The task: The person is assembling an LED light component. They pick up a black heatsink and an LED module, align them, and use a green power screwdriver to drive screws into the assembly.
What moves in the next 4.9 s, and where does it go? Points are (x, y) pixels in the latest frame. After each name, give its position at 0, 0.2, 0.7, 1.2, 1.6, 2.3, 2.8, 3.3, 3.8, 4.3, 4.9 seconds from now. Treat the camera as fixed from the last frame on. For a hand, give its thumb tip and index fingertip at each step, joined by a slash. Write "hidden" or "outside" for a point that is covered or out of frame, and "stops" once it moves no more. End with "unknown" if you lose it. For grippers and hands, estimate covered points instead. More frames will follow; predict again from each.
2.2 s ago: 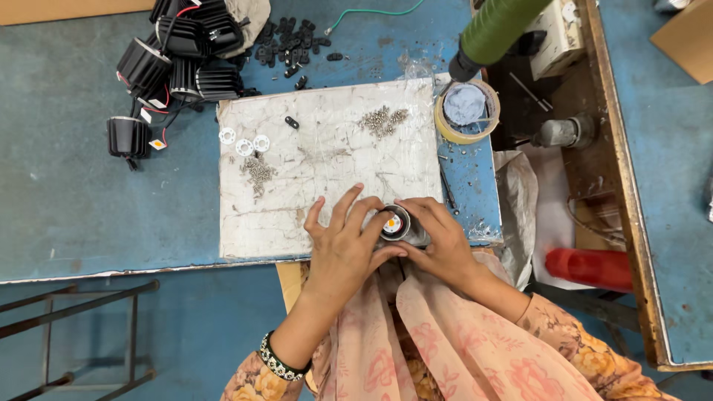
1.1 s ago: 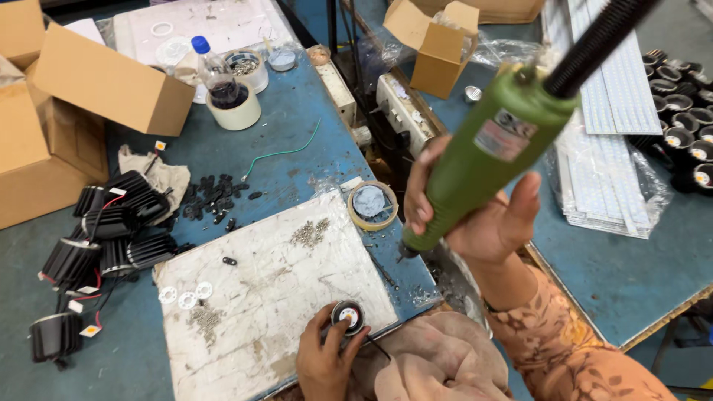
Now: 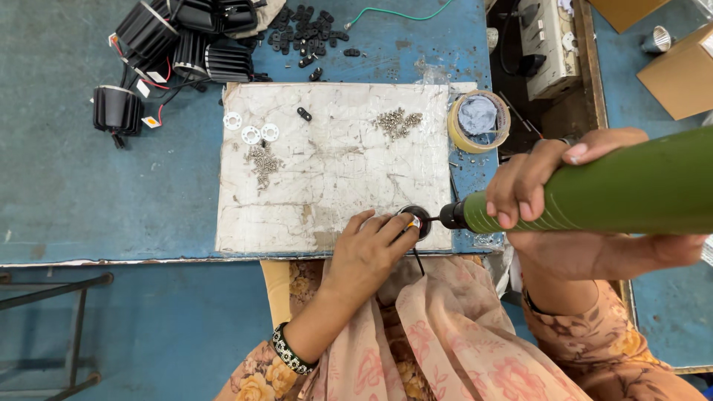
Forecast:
black finned heatsink with LED module: (413, 223) (412, 221) (413, 222) (414, 222) (415, 223) (417, 228) (408, 208) (398, 224) stops
green power screwdriver: (613, 192) (609, 190) (603, 192) (588, 153) (586, 176) (572, 158) (522, 138) (586, 137) (572, 171) (548, 177) (531, 188)
left hand: (397, 247)/(413, 228) (398, 245)/(413, 227) (398, 246)/(414, 228) (400, 247)/(414, 229) (402, 248)/(416, 233) (400, 250)/(416, 236) (399, 234)/(411, 215) (413, 239)/(382, 206) (422, 241)/(396, 205) (417, 238)/(404, 205) (414, 242)/(391, 201)
right hand: outside/(577, 164) outside/(573, 161) (694, 239)/(560, 165) (647, 196)/(497, 156) (644, 223)/(504, 180) (623, 215)/(485, 183) (586, 187)/(460, 150) (689, 210)/(506, 164) (646, 204)/(529, 150) (597, 199)/(529, 136) (488, 166)/(491, 210)

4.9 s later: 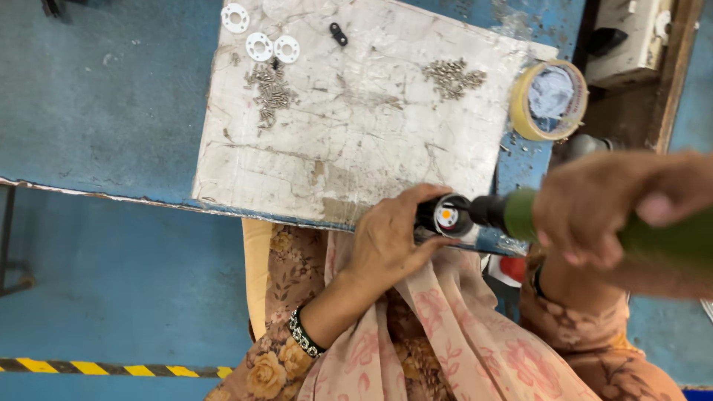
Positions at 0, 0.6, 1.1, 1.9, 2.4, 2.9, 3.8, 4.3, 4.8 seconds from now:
black finned heatsink with LED module: (446, 216) (452, 225) (443, 217) (443, 215) (444, 216) (441, 214) (430, 223) (391, 234) (452, 284)
green power screwdriver: (629, 226) (599, 238) (627, 243) (632, 239) (642, 178) (636, 200) outside outside hidden
left hand: (453, 241)/(440, 189) (453, 251)/(442, 199) (452, 240)/(444, 190) (451, 241)/(443, 189) (453, 242)/(443, 189) (450, 239)/(441, 187) (442, 244)/(430, 190) (387, 254)/(370, 195) (404, 272)/(417, 233)
right hand: (641, 204)/(608, 254) (676, 202)/(644, 257) outside/(688, 210) outside/(702, 204) outside/(687, 148) outside/(677, 164) outside/(676, 177) (620, 305)/(683, 191) (500, 347)/(523, 297)

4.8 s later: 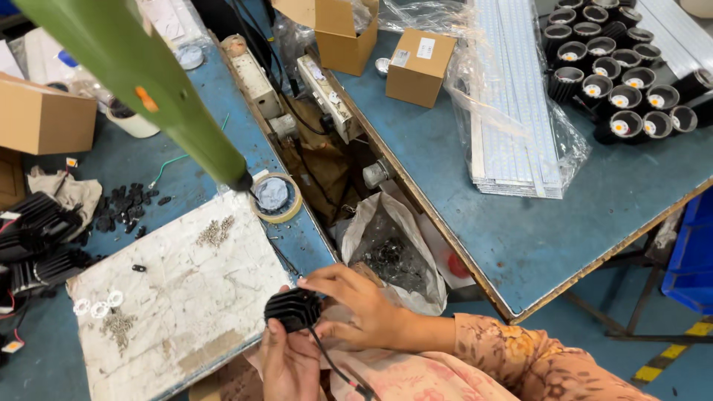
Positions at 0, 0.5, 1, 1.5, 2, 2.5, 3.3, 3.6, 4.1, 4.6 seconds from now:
black finned heatsink with LED module: (293, 310) (350, 305) (321, 281) (303, 271) (300, 266) (293, 272) (296, 260) (295, 258) (294, 264) (296, 267)
left hand: (271, 323)/(286, 292) (353, 317)/(341, 291) (274, 372)/(252, 366) outside outside (185, 339)/(193, 330) (285, 258)/(280, 255) (289, 248)/(282, 246) (292, 249)/(287, 245) (296, 248)/(297, 246)
right hand: (318, 333)/(304, 287) (366, 289)/(360, 286) (332, 269)/(331, 270) (302, 275)/(300, 259) (302, 281)/(290, 253) (300, 287)/(287, 252) (301, 277)/(291, 242) (295, 278)/(305, 235) (293, 282)/(295, 252) (290, 290)/(291, 257)

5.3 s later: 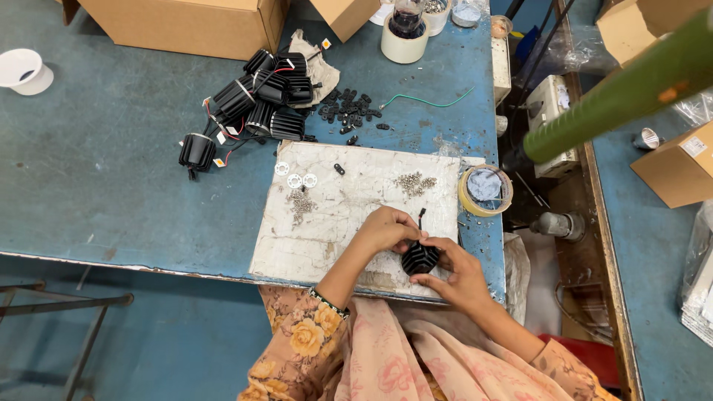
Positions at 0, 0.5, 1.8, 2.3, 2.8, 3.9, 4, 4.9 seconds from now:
small black cable clamp: hidden hidden (385, 227) (386, 229) (409, 249) hidden hidden (418, 257)
left hand: (423, 235)/(417, 237) (358, 154)/(357, 154) (369, 220)/(373, 207) (385, 234)/(383, 227) (407, 255)/(409, 243) (425, 258)/(428, 254) (425, 259)/(428, 253) (412, 262)/(411, 255)

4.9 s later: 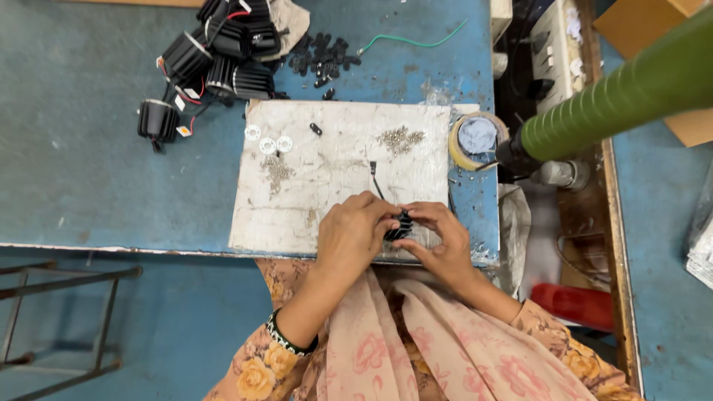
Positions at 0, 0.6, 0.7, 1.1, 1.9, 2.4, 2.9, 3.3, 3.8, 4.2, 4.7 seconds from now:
black finned heatsink with LED module: (398, 226) (398, 226) (396, 224) (395, 223) (381, 223) (380, 218) (381, 225) (386, 226) stops
small black cable clamp: (401, 215) (399, 214) (397, 212) (397, 212) (383, 208) (383, 209) (383, 216) (386, 216) (387, 210) stops
left hand: (395, 221)/(393, 214) (392, 222)/(392, 215) (391, 222)/(390, 213) (389, 220)/(387, 210) (386, 226)/(380, 216) (383, 223)/(378, 215) (382, 230)/(378, 220) (386, 231)/(383, 222) stops
right hand: (396, 241)/(410, 211) (393, 243)/(406, 207) (392, 242)/(403, 209) (391, 239)/(403, 208) (398, 237)/(402, 211) (385, 154)/(386, 148) (397, 164)/(401, 159) (413, 200)/(408, 194) (407, 220)/(405, 216) (404, 220)/(402, 219) (409, 217)/(405, 215)

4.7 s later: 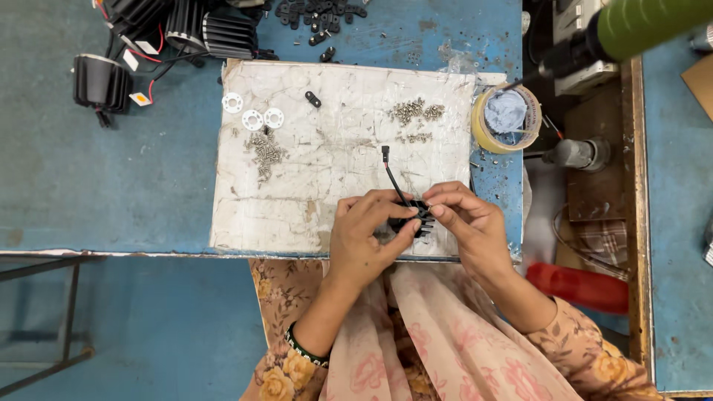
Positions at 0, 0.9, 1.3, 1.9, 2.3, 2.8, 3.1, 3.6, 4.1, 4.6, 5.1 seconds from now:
black finned heatsink with LED module: (413, 219) (407, 211) (402, 210) (414, 207) stops
green power screwdriver: (646, 22) (646, 22) (646, 22) outside (674, 148) (658, 148) (647, 140) (617, 96) (606, 85) (603, 90) (619, 82)
small black cable clamp: (418, 207) (410, 197) (405, 199) (419, 195) (423, 196) stops
left hand: (417, 224)/(409, 214) (411, 214)/(406, 202) (404, 211)/(396, 202) (422, 212)/(412, 202) (422, 212)/(414, 202) (422, 213)/(414, 201) stops
right hand: (433, 209)/(428, 206) (431, 226)/(425, 208) (524, 208)/(515, 187) outside outside/(687, 96) outside/(647, 111) outside/(651, 101) outside/(555, 91) outside/(551, 97) outside/(554, 104) outside/(562, 101)

